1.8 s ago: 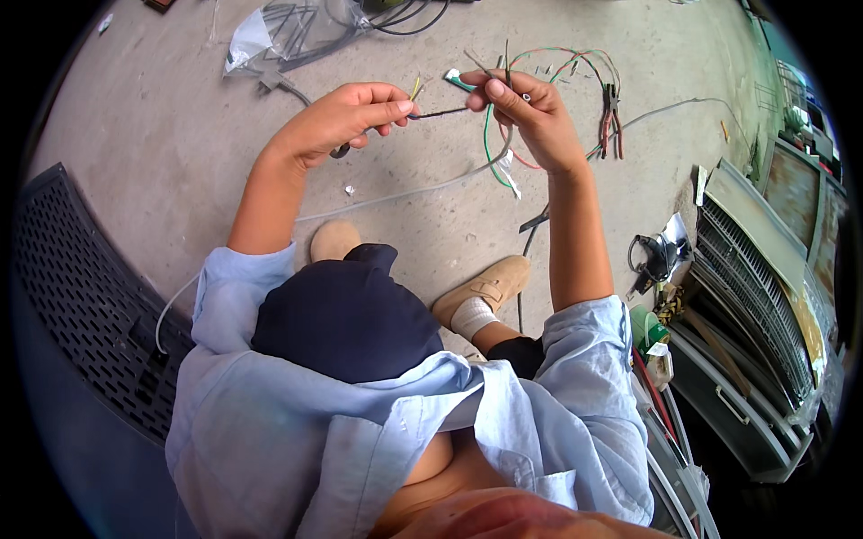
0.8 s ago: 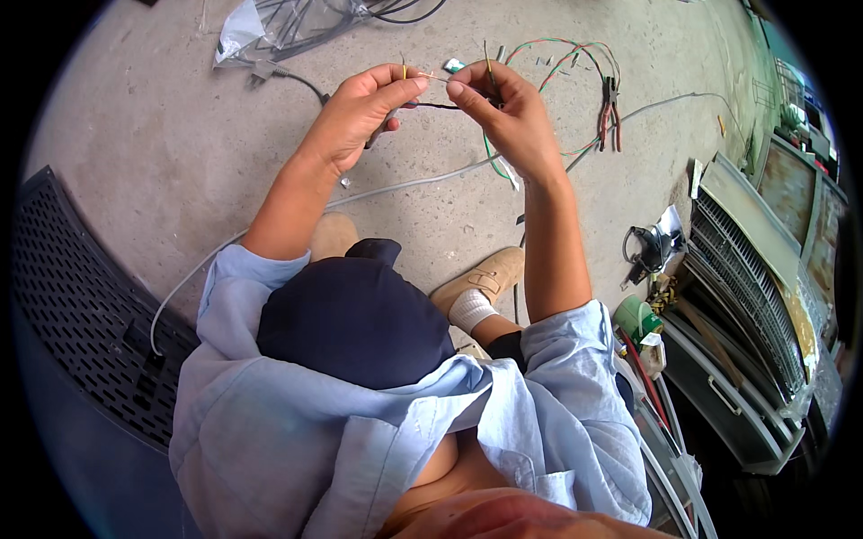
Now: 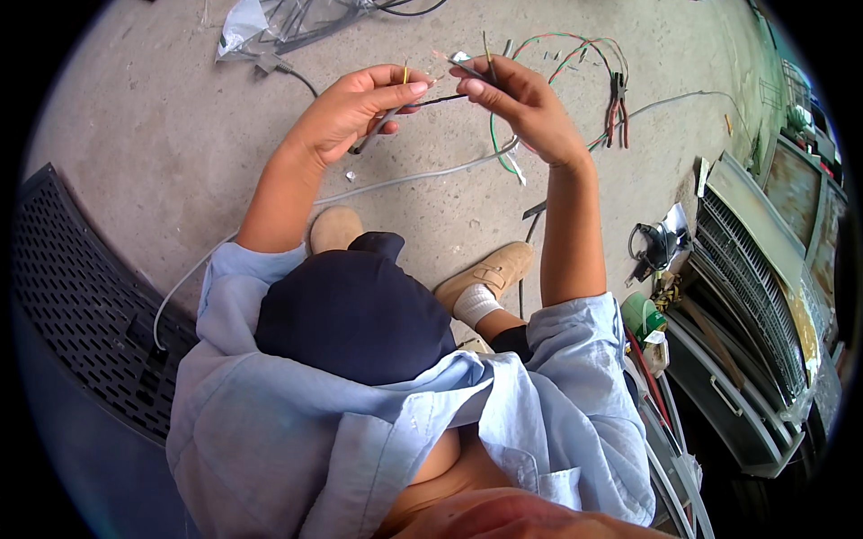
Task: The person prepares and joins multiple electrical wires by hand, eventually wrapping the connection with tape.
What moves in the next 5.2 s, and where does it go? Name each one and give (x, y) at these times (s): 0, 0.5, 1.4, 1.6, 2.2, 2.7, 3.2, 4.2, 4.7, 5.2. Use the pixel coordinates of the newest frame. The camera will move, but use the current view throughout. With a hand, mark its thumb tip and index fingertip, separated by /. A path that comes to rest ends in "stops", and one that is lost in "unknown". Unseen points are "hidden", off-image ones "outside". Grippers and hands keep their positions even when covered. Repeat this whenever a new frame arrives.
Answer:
gray power cord with plug: (369, 136) (376, 143) (370, 153) (370, 152) (377, 139) (385, 129) stops
long gray cable with stripped wires: (496, 88) (522, 136) (518, 150) (518, 151) (524, 141) (519, 96) (513, 92) (492, 88) stops
left hand: (422, 87)/(428, 87) (424, 102)/(437, 102) (440, 135)/(443, 132) (443, 137)/(442, 137) (441, 109)/(444, 107) (436, 90)/(444, 85) (433, 89)/(440, 86) (432, 83)/(437, 76) (428, 79)/(433, 74) (427, 75)/(434, 77)
right hand: (470, 80)/(456, 75) (486, 92)/(472, 105) (475, 125)/(473, 123) (475, 127)/(474, 125) (491, 103)/(487, 96) (474, 90)/(475, 87) (470, 89)/(471, 84) (452, 83)/(451, 81) (451, 75)/(451, 76) (446, 82)/(450, 82)

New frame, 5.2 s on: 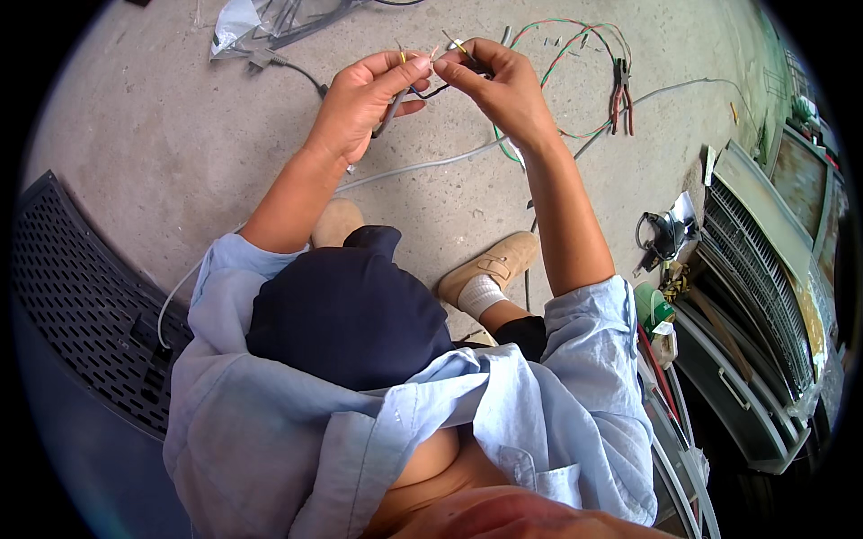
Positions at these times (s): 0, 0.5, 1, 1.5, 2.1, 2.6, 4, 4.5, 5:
gray power cord with plug: (386, 120) (388, 122) (384, 128) (325, 90) (332, 72) (416, 132) (407, 122) (424, 117) (425, 117)
long gray cable with stripped wires: (484, 70) (485, 71) (491, 94) (492, 95) (498, 79) (497, 88) (472, 81) (484, 80) (484, 80)
left hand: (420, 62)/(429, 64) (418, 61)/(428, 71) (425, 72)/(432, 86) (440, 94)/(439, 91) (438, 90)/(442, 81) (441, 99)/(439, 91) (416, 74)/(418, 71) (422, 74)/(419, 69) (424, 81)/(423, 61)
right hand: (441, 69)/(445, 69) (440, 68)/(437, 63) (451, 85)/(454, 79) (462, 86)/(465, 80) (456, 87)/(456, 90) (454, 94)/(460, 85) (428, 90)/(430, 76) (442, 81)/(440, 80) (444, 79)/(439, 80)

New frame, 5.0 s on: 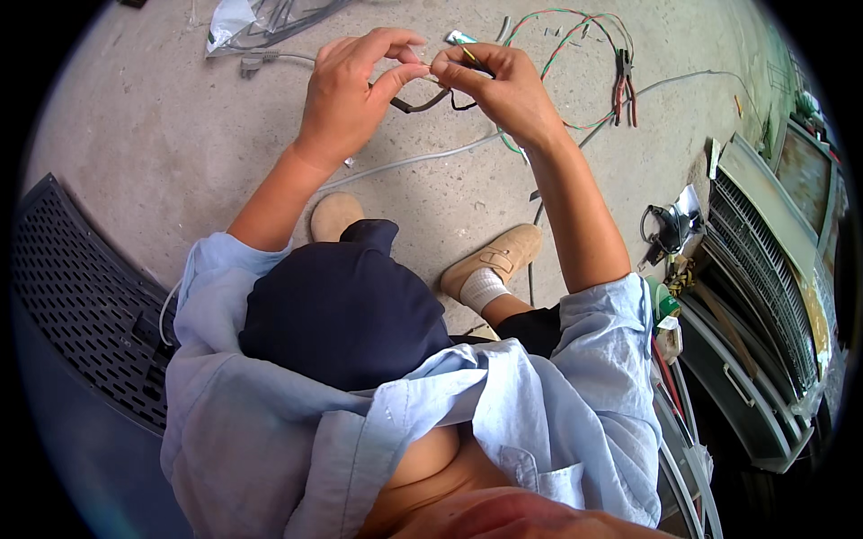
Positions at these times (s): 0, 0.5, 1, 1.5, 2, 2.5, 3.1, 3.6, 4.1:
gray power cord with plug: (422, 108) (423, 110) (422, 117) (434, 107) (422, 116) (425, 114) (425, 115) (423, 108) (336, 67)
long gray cable with stripped wires: (481, 69) (481, 71) (480, 79) (475, 76) (483, 77) (484, 78) (489, 78) (479, 72) (531, 48)
left hand: (420, 71)/(418, 51) (421, 78)/(422, 66) (420, 80)/(425, 71) (419, 88)/(429, 97) (431, 91)/(427, 72) (428, 81)/(424, 77) (432, 86)/(433, 71) (422, 72)/(426, 86) (497, 64)/(502, 43)
right hand: (440, 69)/(436, 70) (438, 74)/(439, 76) (440, 81)/(443, 81) (441, 82)/(445, 73) (443, 81)/(444, 80) (443, 81)/(446, 78) (449, 77)/(448, 77) (441, 79)/(445, 66) (482, 43)/(477, 47)

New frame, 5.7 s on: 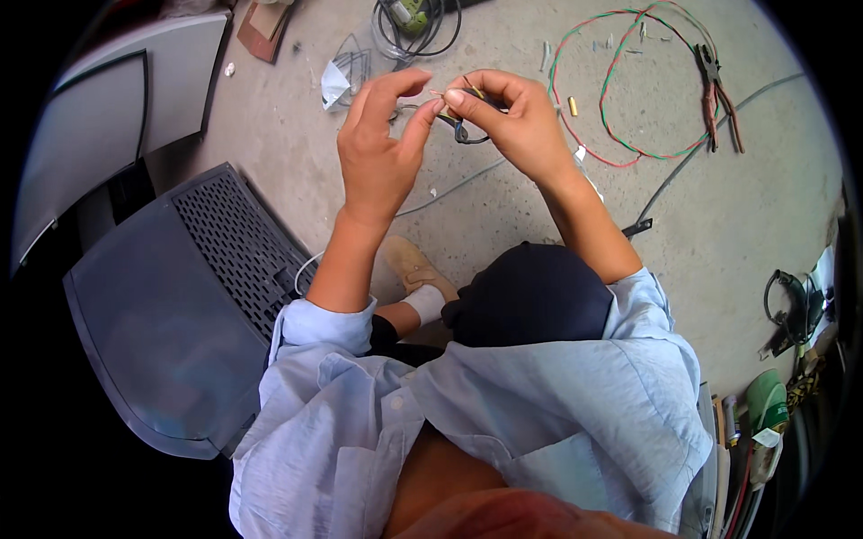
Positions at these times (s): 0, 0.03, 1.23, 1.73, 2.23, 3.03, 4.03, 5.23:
gray power cord with plug: (449, 121) (450, 121) (466, 135) (472, 139) (477, 135) (478, 140) (474, 130) (415, 134)
long gray cable with stripped wires: (495, 104) (496, 104) (525, 119) (528, 122) (541, 120) (541, 125) (577, 130) (587, 144)
left hand: (433, 98)/(421, 80) (433, 100)/(424, 82) (458, 112)/(456, 101) (457, 117)/(464, 117) (475, 114)/(468, 99) (476, 113)/(475, 110) (514, 120)/(503, 97) (518, 136)/(517, 131)
right hand: (452, 99)/(448, 95) (453, 100)/(450, 96) (483, 109)/(484, 104) (485, 116)/(487, 110) (495, 110)/(501, 105) (504, 114)/(503, 106) (538, 115)/(540, 108) (547, 133)/(547, 125)

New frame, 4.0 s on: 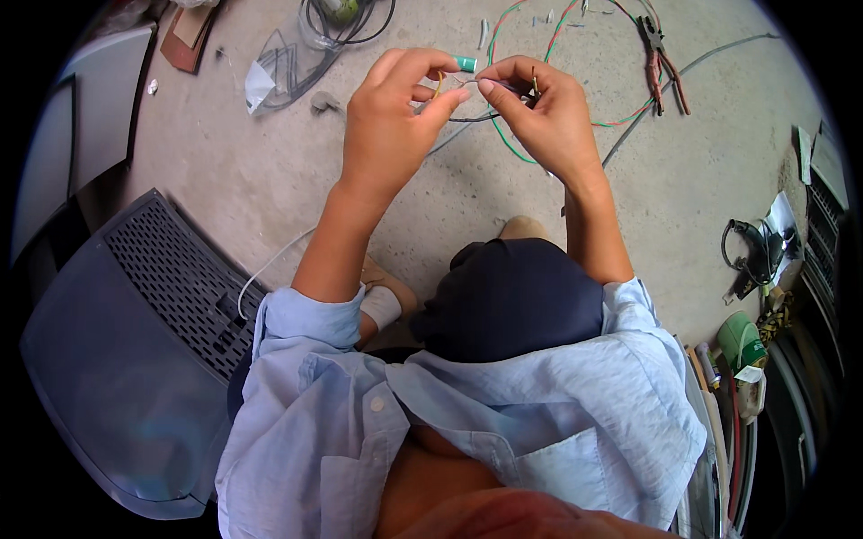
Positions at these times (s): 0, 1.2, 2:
gray power cord with plug: (421, 108) (352, 121) (365, 131)
long gray cable with stripped wires: (531, 100) (542, 114) (541, 118)
left hand: (464, 94)/(452, 70) (467, 112)/(464, 108) (472, 110)/(474, 98)
right hand: (489, 87)/(488, 81) (499, 105)/(497, 98) (503, 107)/(502, 102)

